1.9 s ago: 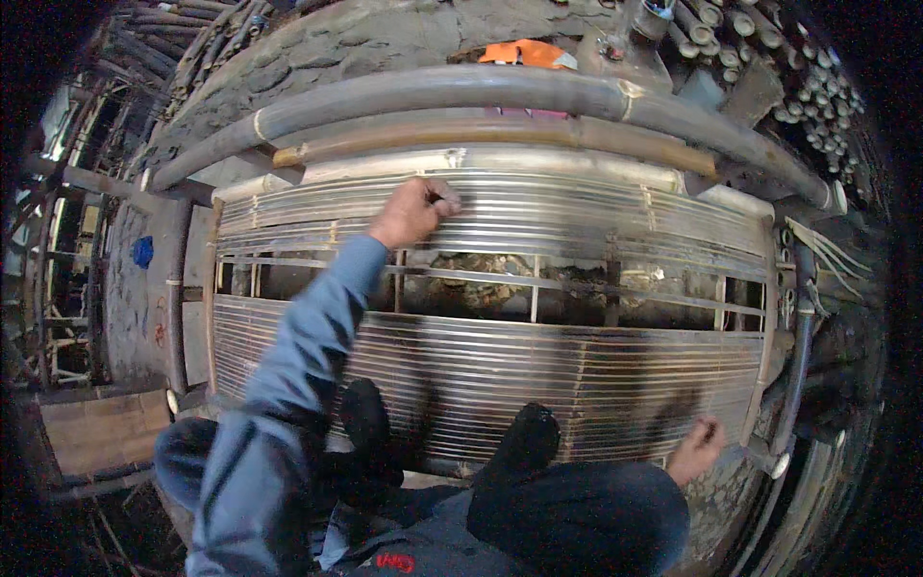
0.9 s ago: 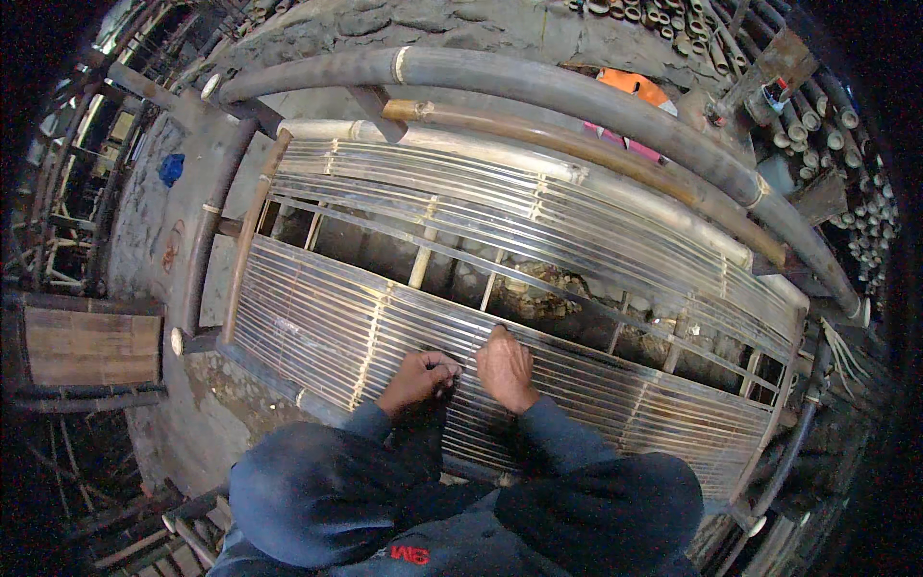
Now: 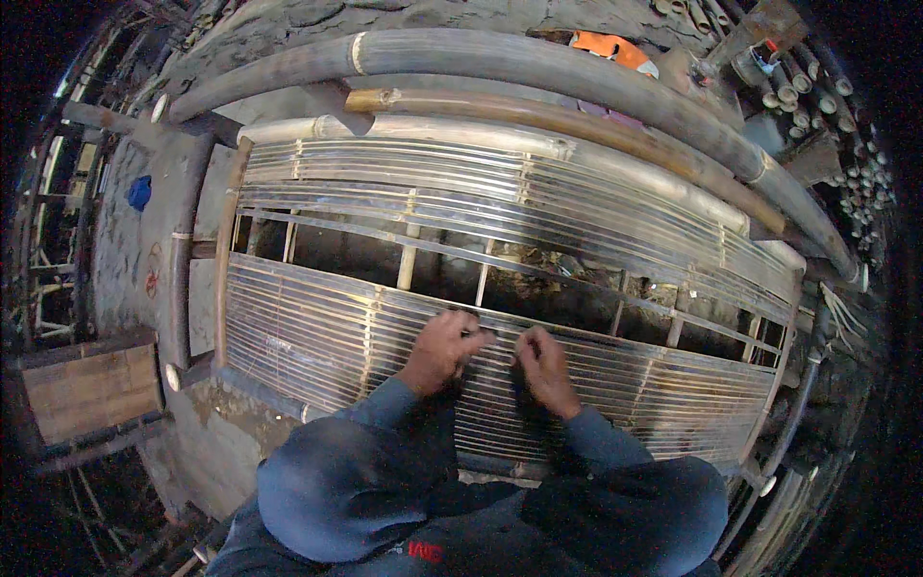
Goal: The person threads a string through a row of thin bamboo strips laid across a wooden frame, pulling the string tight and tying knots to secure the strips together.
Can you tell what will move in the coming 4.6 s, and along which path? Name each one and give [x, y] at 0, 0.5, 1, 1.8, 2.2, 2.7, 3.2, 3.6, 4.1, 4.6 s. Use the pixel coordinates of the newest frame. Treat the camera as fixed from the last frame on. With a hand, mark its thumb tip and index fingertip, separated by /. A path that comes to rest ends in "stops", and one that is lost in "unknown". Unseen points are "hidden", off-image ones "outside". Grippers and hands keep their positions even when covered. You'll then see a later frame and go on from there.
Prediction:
thin brown string: [499, 339] [513, 376] [467, 299] [497, 354] [502, 317] [486, 297] [475, 296] [476, 296] [464, 293] [462, 294]
thin bamboo strip: [505, 317] [505, 317] [505, 317] [505, 317] [499, 298] [489, 281] stops
left hand: [474, 348]/[487, 336] [486, 379]/[499, 371] [453, 294]/[449, 293] [510, 438]/[524, 421] [450, 293]/[447, 283] [459, 277]/[451, 281] [470, 302]/[469, 288] [463, 301]/[470, 296] [449, 286]/[452, 294] [447, 284]/[443, 271]
right hand: [519, 344]/[524, 348] [526, 393]/[531, 388] [483, 387]/[504, 380] [505, 339]/[498, 348] [576, 361]/[566, 366] [502, 312]/[506, 306] [489, 304]/[493, 307] [489, 304]/[493, 297] [492, 305]/[489, 280] [508, 323]/[519, 286]

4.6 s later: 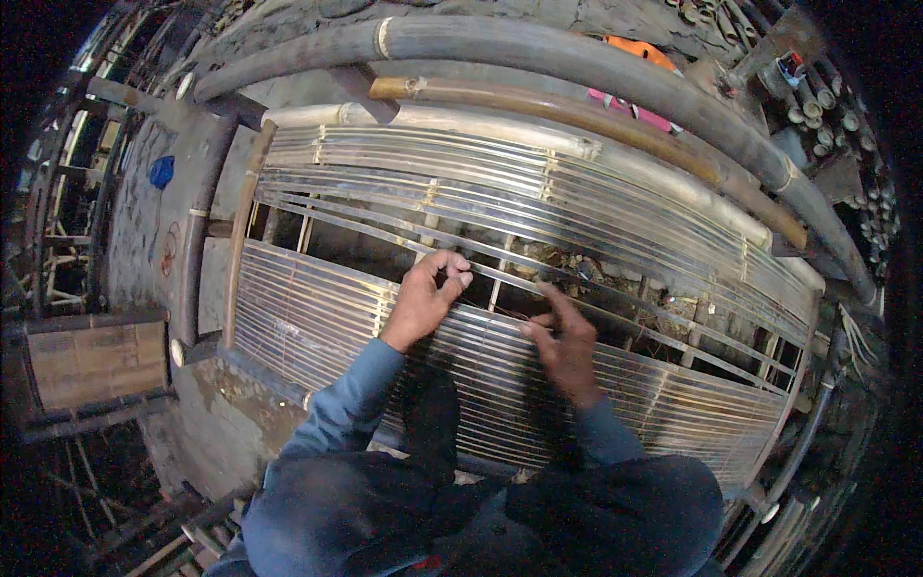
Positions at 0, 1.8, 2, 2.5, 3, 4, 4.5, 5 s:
thin brown string: [482, 288] [535, 383] [541, 380] [526, 300] [509, 277] [498, 265] [481, 362] hidden
thin bamboo strip: [502, 319] [502, 319] [502, 319] [525, 300] [515, 312] stops
left hand: [467, 277]/[465, 263] [524, 371]/[515, 358] [527, 374]/[505, 371] [490, 278]/[480, 276] [490, 279]/[495, 270] [480, 264]/[486, 263] [448, 305]/[457, 315] [475, 413]/[478, 403]
right hand: [527, 321]/[541, 285] [557, 390]/[546, 391] [559, 393]/[550, 396] [565, 315]/[558, 309] [529, 287]/[534, 286] [508, 311]/[517, 277] [532, 433]/[522, 425] [622, 408]/[613, 395]

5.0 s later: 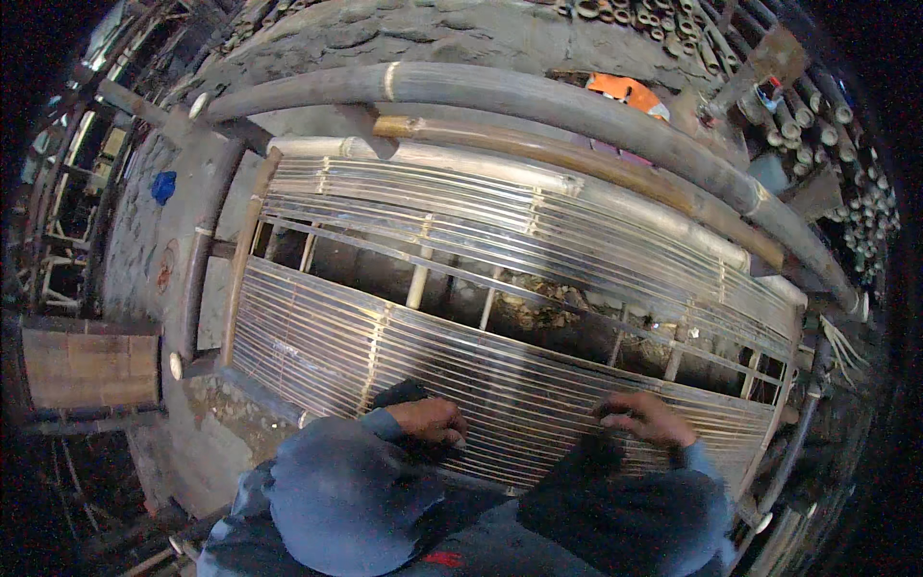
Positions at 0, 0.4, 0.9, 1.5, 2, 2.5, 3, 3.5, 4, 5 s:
thin brown string: hidden [293, 305] [309, 313] [294, 258] [317, 269] [318, 276] [290, 281] [298, 318] [336, 330] [311, 260]
thin bamboo strip: [498, 339] [498, 339] [400, 300] [342, 276] [366, 270] [366, 270] [366, 270] [366, 270] [366, 270] [384, 297]
left hand: [463, 434]/[466, 425] [307, 323]/[296, 317] [317, 340]/[317, 338] [304, 260]/[296, 251] [308, 269]/[318, 255] [308, 272]/[310, 269] [298, 275]/[303, 271] [325, 326]/[323, 325] [306, 361]/[308, 392] [315, 257]/[308, 255]
right hand: [602, 424]/[594, 413] [504, 337]/[489, 322] [310, 307]/[309, 316] [351, 259]/[349, 266] [327, 272]/[331, 271] [326, 275]/[331, 275] [292, 324]/[289, 318] [318, 279]/[333, 304] [379, 262]/[387, 273] [343, 221]/[347, 230]

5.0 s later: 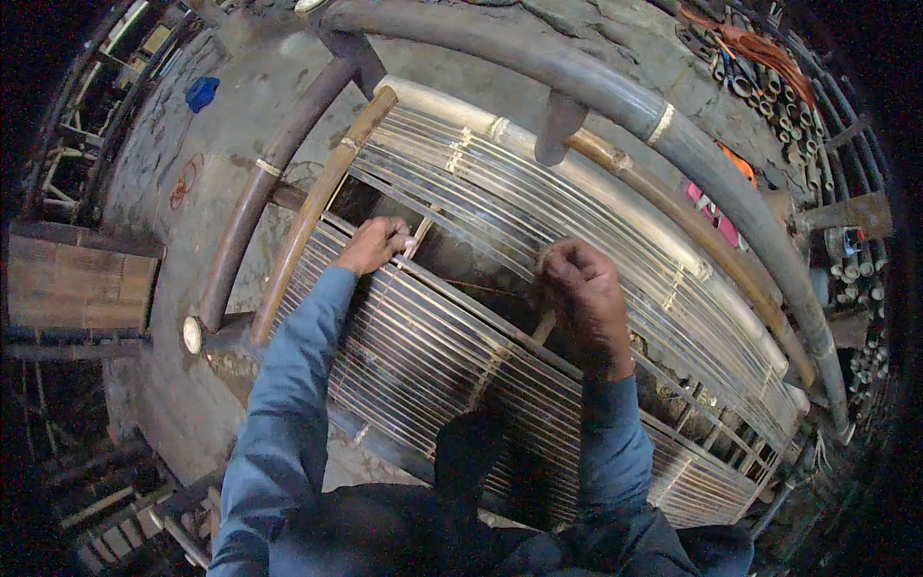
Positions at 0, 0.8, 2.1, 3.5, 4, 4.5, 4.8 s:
thin brown string: [483, 288] [434, 261] [371, 350] [451, 329] [405, 320] [421, 267] [432, 251]
thin bamboo strip: hidden hidden hidden hidden [510, 275] [502, 326] [612, 388]
thin bamboo strip: [490, 317] [463, 310] [463, 310] [463, 310] [463, 310] hidden hidden
left hand: [412, 243]/[402, 237] [400, 253]/[408, 242] [376, 254]/[374, 244] [424, 320]/[409, 338] [412, 230]/[408, 215] [396, 249]/[389, 249] [403, 244]/[415, 230]
right hand: [553, 261]/[542, 268] [452, 263]/[455, 257] [389, 457]/[376, 449] [491, 317]/[483, 332] [411, 370]/[406, 372] [445, 292]/[439, 276] [446, 250]/[446, 250]

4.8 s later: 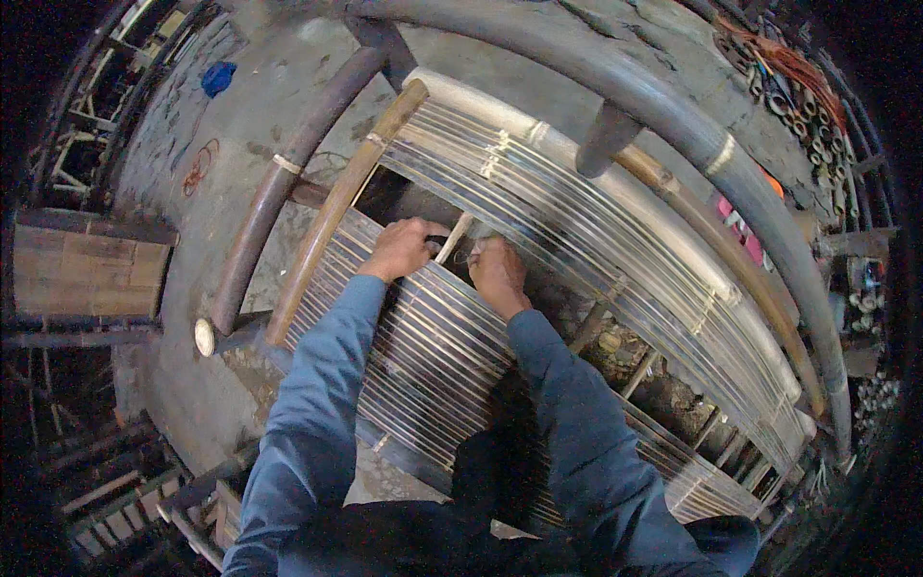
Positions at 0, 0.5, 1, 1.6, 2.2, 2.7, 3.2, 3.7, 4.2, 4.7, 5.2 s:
thin brown string: hidden hidden hidden hidden [609, 411] [622, 444] [630, 478] [682, 437] [612, 366] [622, 373] [627, 387]
thin brown string: [461, 255] [443, 243] [397, 302] [374, 307] [415, 326] stops
left hand: [431, 246]/[445, 232] [420, 232]/[424, 235] [383, 282]/[396, 285] [302, 383]/[299, 376] [601, 402]/[606, 380] [604, 395]/[605, 371] [618, 469]/[612, 459] [619, 392]/[604, 384] [602, 370]/[605, 357] [616, 368]/[615, 366] [623, 371]/[627, 368]
right hand: [477, 256]/[477, 255] [468, 245]/[461, 248] [404, 356]/[400, 351] [599, 400]/[602, 400] [618, 421]/[619, 423] [632, 494]/[625, 487] [645, 499]/[641, 492] [714, 458]/[705, 456] [609, 376]/[614, 356] [651, 379]/[652, 360] [626, 414]/[637, 395]

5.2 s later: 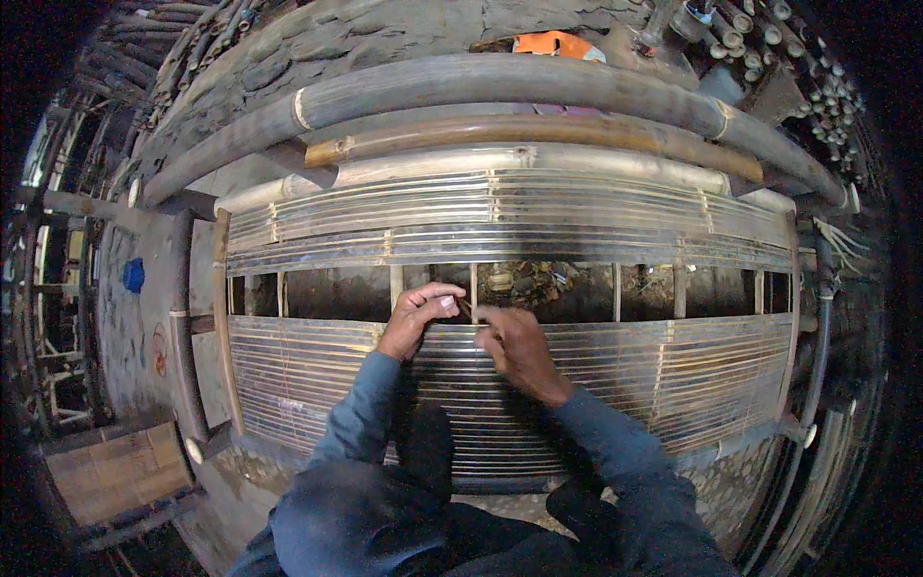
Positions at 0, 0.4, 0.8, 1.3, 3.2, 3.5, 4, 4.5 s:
thin brown string: [467, 312] [496, 366] [507, 383] hidden hidden hidden hidden hidden
thin bamboo strip: [469, 326] [469, 326] [469, 326] [469, 326] [610, 315] [611, 314] [608, 319] [647, 323]
left hand: [453, 301]/[461, 297] [482, 334]/[484, 315] [497, 375]/[482, 374] [354, 378]/[357, 354] [590, 310]/[579, 313] [591, 311]/[580, 316] [592, 317]/[580, 319] [627, 349]/[631, 341]
right hand: [483, 336]/[481, 313] [515, 394]/[508, 387] [530, 394]/[523, 391] [669, 372]/[680, 340] [629, 330]/[629, 324] [632, 324]/[637, 320] [654, 369]/[651, 366] [665, 344]/[664, 334]

